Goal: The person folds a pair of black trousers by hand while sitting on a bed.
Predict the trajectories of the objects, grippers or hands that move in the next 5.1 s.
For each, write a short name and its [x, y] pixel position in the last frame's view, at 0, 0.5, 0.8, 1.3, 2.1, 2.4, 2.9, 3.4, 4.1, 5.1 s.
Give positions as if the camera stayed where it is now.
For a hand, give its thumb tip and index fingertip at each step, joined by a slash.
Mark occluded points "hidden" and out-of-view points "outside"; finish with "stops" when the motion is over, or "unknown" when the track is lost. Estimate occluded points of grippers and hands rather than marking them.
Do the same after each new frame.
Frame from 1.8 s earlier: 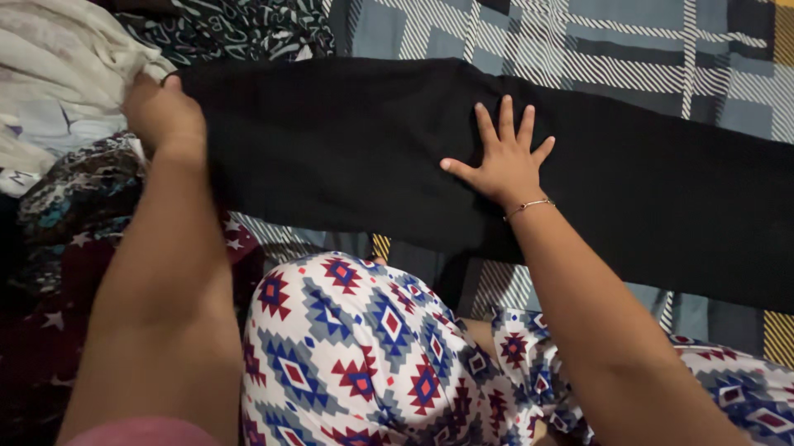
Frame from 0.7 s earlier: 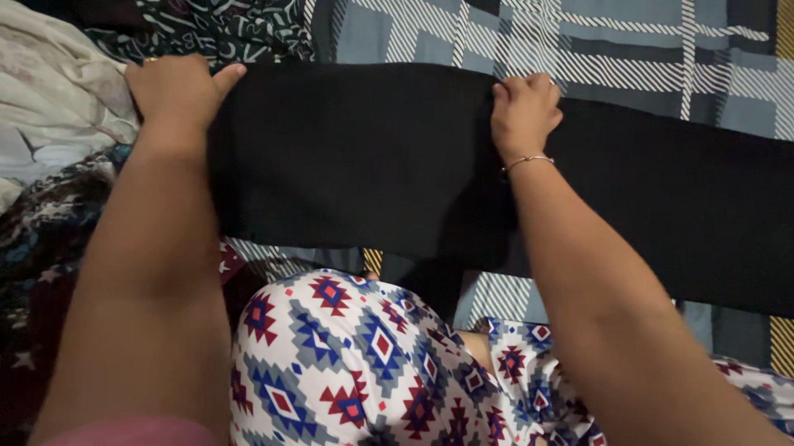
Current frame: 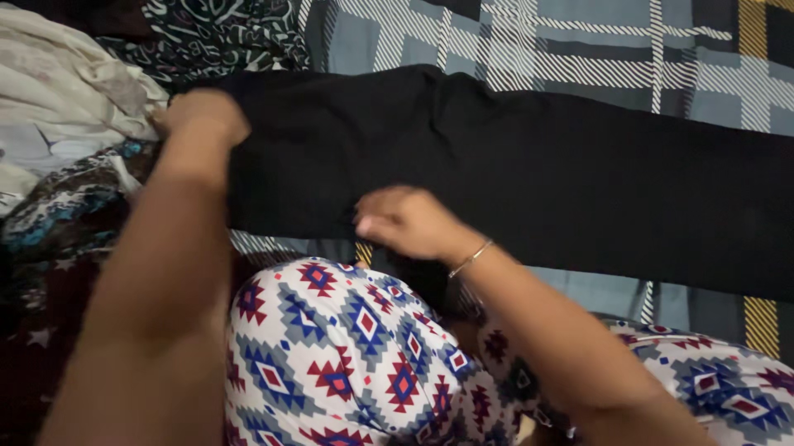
black trousers: [496, 176] [482, 180] [487, 178] [494, 171] [496, 172] [502, 167] [513, 162] [515, 165] [506, 164] [509, 163]
left hand: [247, 114]/[222, 93] [241, 98]/[229, 99] [236, 94]/[231, 91] [471, 186]/[488, 150] [442, 158]/[452, 112] [456, 180]/[475, 143] [440, 149]/[454, 108] [362, 149]/[369, 102] [292, 138]/[268, 88] [305, 158]/[283, 102]
right hand: [370, 228]/[361, 205] [547, 116]/[559, 105] [552, 115]/[567, 96] [380, 233]/[375, 193] [380, 238]/[375, 195] [381, 236]/[381, 198] [387, 229]/[382, 184] [391, 231]/[386, 182] [394, 228]/[390, 179] [474, 182]/[480, 137]

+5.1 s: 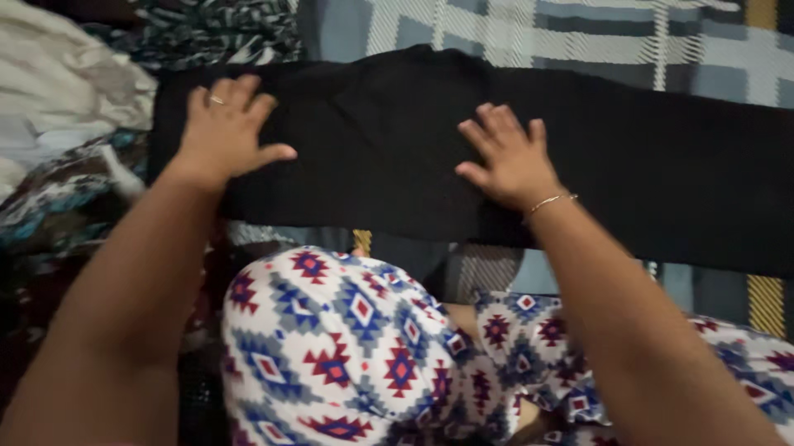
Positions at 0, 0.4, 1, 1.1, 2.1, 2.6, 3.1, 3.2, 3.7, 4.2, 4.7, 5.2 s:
black trousers: [496, 156] [466, 167] [477, 151] [471, 150] [477, 144] [469, 166] [464, 162] [485, 162] [492, 167] [485, 159] [466, 159] [474, 157]
left hand: [292, 154]/[270, 98] [398, 120]/[397, 53] [283, 108]/[287, 92] [280, 106]/[290, 92] [257, 160]/[271, 146] [307, 199]/[310, 186] [604, 211]/[604, 170] [647, 232]/[641, 174] [411, 76]/[414, 71] [562, 186]/[560, 145] [445, 161]/[410, 147] [461, 169]/[441, 151]
right hand: [462, 175]/[468, 130] [614, 132]/[629, 96] outside outside outside outside outside [765, 150]/[788, 138] [665, 150]/[678, 127] [602, 167]/[616, 129] [770, 179]/outside [750, 166]/outside

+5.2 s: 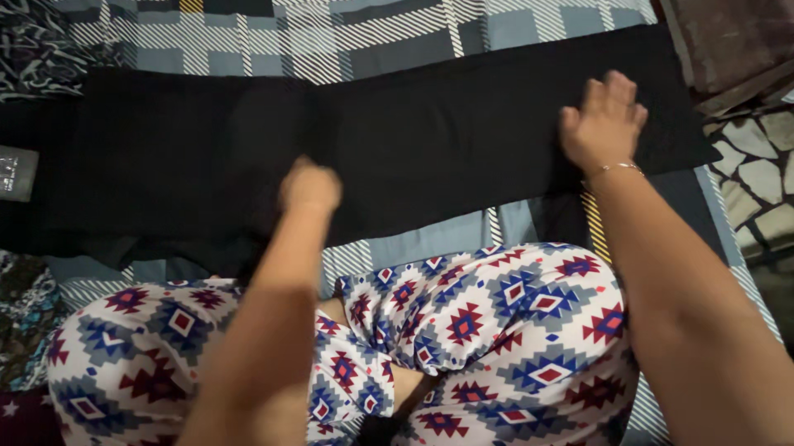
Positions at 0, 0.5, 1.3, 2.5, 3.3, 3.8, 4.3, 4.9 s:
black trousers: [337, 164] [320, 165] [335, 164] [306, 178] [312, 174] [329, 180] [331, 181] [321, 173]
left hand: [330, 177]/[308, 166] [420, 173]/[397, 131] [417, 182]/[381, 132] [403, 174]/[365, 131] [404, 173]/[385, 127] [288, 117]/[286, 114] [113, 155]/[87, 133] [232, 108]/[232, 109]
right hand: [561, 112]/[592, 79] [529, 117]/[553, 73] [442, 146]/[439, 95] [501, 124]/[513, 80] [572, 120]/[605, 82] [403, 153]/[397, 99] [328, 197]/[320, 144] [269, 268]/[257, 252]

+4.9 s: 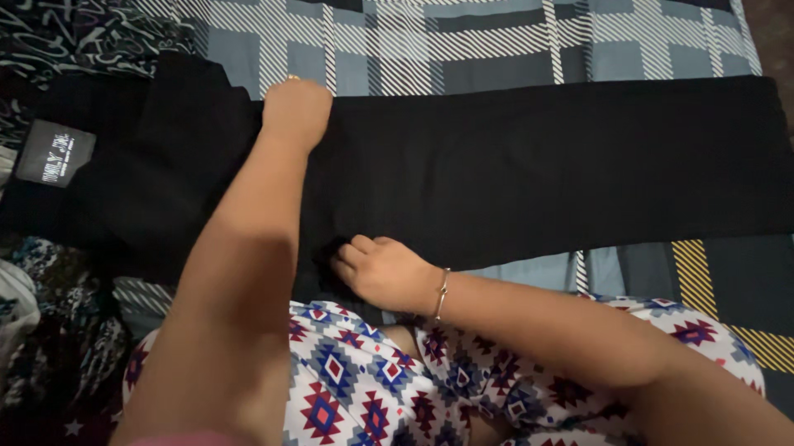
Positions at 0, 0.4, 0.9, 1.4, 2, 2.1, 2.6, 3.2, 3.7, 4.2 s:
black trousers: [403, 183] [402, 181] [400, 182] [408, 193] [403, 198] [403, 200] [409, 204] [401, 202] [398, 203] [385, 203]
left hand: [314, 105]/[313, 106] [322, 98]/[317, 85] [314, 80]/[313, 71] [397, 159]/[377, 119] [232, 196]/[196, 201] [248, 210]/[210, 219] [261, 181]/[242, 189] [262, 118]/[251, 98] [291, 134]/[290, 116] [349, 185]/[342, 155]
right hand: [352, 280]/[339, 262] [358, 278]/[346, 261] [360, 296]/[347, 286] [469, 166]/[476, 126] [361, 219]/[348, 177] [332, 253]/[303, 220] [278, 209]/[259, 177] [257, 248]/[245, 225] [300, 263]/[281, 242] [352, 275]/[330, 228]

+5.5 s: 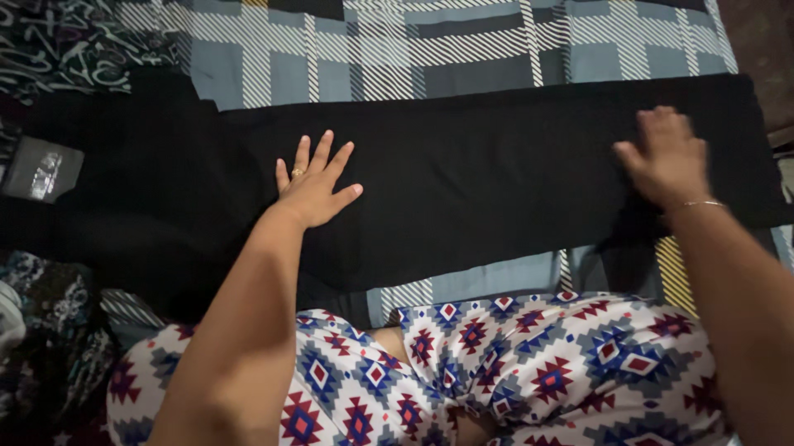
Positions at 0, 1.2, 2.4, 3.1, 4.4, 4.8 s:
black trousers: [385, 192] [410, 199] [400, 195] [403, 186] [395, 184] [382, 180]
left hand: [358, 192]/[348, 146] [331, 131]/[328, 144] [226, 128]/[192, 127] [147, 201]/[113, 215] [393, 188]/[409, 157] [425, 220]/[441, 189]
right hand: [619, 148]/[646, 112] [344, 286]/[314, 231] [353, 264]/[356, 217] [295, 270]/[291, 226] [426, 86]/[434, 81] [628, 145]/[640, 115]

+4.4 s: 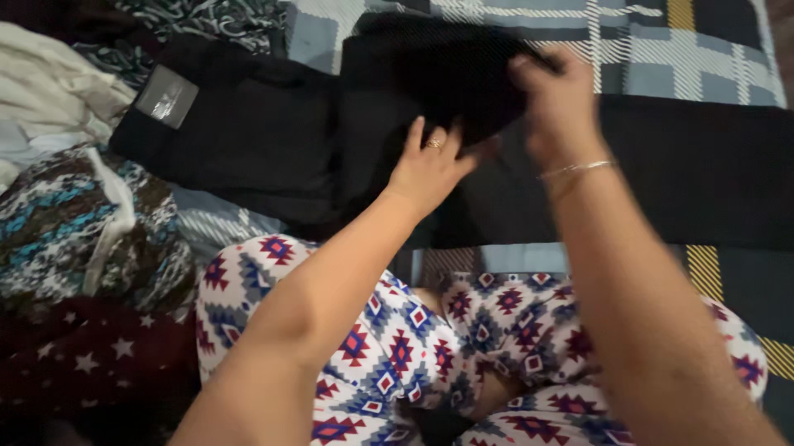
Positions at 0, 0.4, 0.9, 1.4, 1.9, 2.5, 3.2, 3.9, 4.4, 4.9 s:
black trousers: [459, 161] [440, 158] [437, 164] [431, 164] [432, 165] [465, 166] [450, 160] [441, 152] [438, 160] [438, 158]
left hand: [454, 166]/[476, 138] [482, 200]/[505, 172] [466, 211]/[497, 183] [485, 222]/[510, 183] [487, 230]/[514, 203] [444, 138]/[437, 137] [285, 75]/[283, 69] [296, 46]/[288, 42] [473, 157]/[465, 118] [489, 167]/[484, 127]
right hand: [516, 68]/[526, 64] [690, 164]/[707, 138] outside outside outside [559, 176]/[553, 145] [444, 238]/[443, 233] [441, 241]/[443, 238] [501, 184]/[502, 141] [502, 154]/[515, 109]

